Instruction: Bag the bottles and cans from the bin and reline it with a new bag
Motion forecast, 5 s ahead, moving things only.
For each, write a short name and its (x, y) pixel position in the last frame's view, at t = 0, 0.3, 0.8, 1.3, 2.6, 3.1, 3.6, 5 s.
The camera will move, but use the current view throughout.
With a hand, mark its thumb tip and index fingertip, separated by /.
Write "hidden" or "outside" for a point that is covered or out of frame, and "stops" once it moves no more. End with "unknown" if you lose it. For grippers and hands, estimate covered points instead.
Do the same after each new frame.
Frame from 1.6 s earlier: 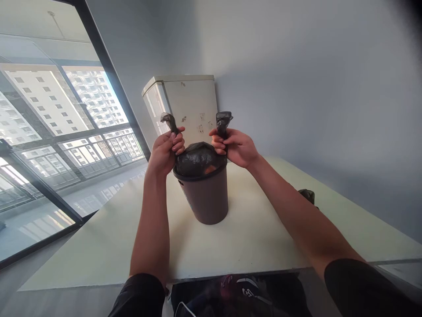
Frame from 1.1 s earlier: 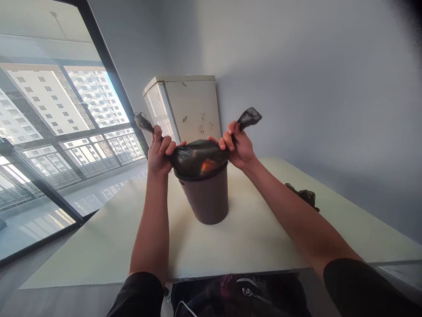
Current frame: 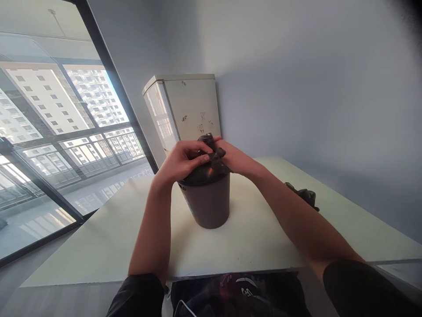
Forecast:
black bag of bottles and cans: (206, 167) (203, 168) (206, 166) (206, 166) (199, 166) (199, 167) (198, 167) (201, 169)
left hand: (215, 157)/(214, 158) (206, 142)/(206, 139) (211, 151)/(213, 147) (201, 144)/(197, 158) (194, 144)/(197, 143) (187, 148)/(189, 145) (164, 153)/(164, 150) (205, 151)/(201, 139)
right hand: (202, 159)/(203, 163) (196, 154)/(199, 152) (209, 126)/(221, 139) (207, 141)/(212, 131) (207, 150)/(212, 155) (212, 149)/(212, 153) (223, 149)/(225, 151) (209, 143)/(206, 142)

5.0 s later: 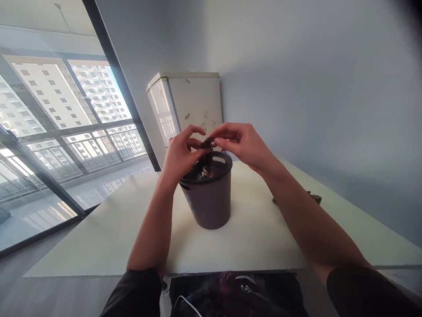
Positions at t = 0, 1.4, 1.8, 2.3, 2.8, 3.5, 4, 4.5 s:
black bag of bottles and cans: (204, 166) (204, 169) (201, 146) (228, 101) (263, 108) (261, 164) (273, 166) (282, 168)
empty black bin liner: (314, 199) (314, 199) (314, 199) (314, 199) (314, 199) (314, 199) (314, 199) (297, 199)
left hand: (209, 149)/(205, 137) (208, 140)/(190, 126) (160, 119)/(157, 116) (163, 118)/(163, 117) (164, 118)/(168, 121) (172, 120)/(175, 126) (274, 200)/(279, 206) (296, 224)/(298, 206)
right hand: (213, 141)/(210, 140) (209, 166)/(195, 156) (215, 155)/(209, 106) (241, 119)/(276, 57) (271, 110)/(278, 69) (263, 142)/(265, 144) unknown

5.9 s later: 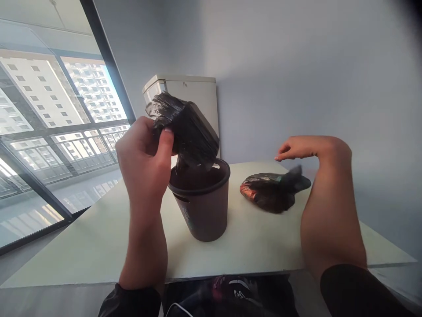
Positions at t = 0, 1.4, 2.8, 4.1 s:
empty black bin liner: (188, 130) (183, 133) (202, 161) (237, 146)
left hand: (169, 131)/(171, 140) (102, 119)/(113, 139) (200, 130)/(197, 144) (168, 146)/(158, 123)

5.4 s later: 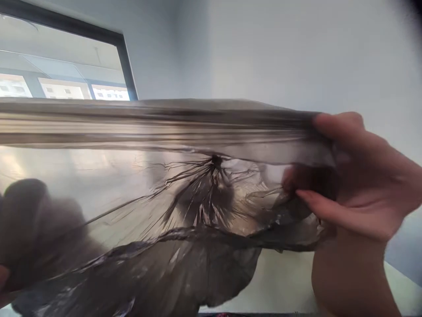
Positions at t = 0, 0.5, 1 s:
empty black bin liner: hidden (186, 169) (196, 175)

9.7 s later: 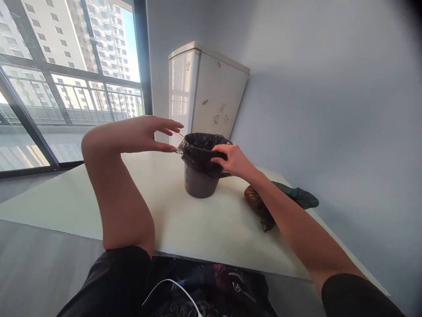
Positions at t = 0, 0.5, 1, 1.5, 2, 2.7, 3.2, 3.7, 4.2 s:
black bag of bottles and cans: (280, 201) (280, 201) (280, 201) (293, 208) (296, 209) (263, 200) (257, 175) (255, 174) (253, 172)
purple-gray plastic waste bin: (202, 172) (206, 165) (246, 162) (263, 168) (265, 168) (267, 173) (284, 173) stops
empty black bin liner: (204, 152) (206, 148) (251, 152) (269, 151) (271, 152) (275, 155) (300, 155) stops
right hand: (212, 158)/(211, 157) (212, 156)/(211, 155) (262, 154)/(254, 150) (281, 155)/(272, 150) (286, 160)/(277, 155) (286, 163)/(280, 156) (239, 162)/(238, 153) (244, 143)/(242, 149) (243, 137)/(238, 141)

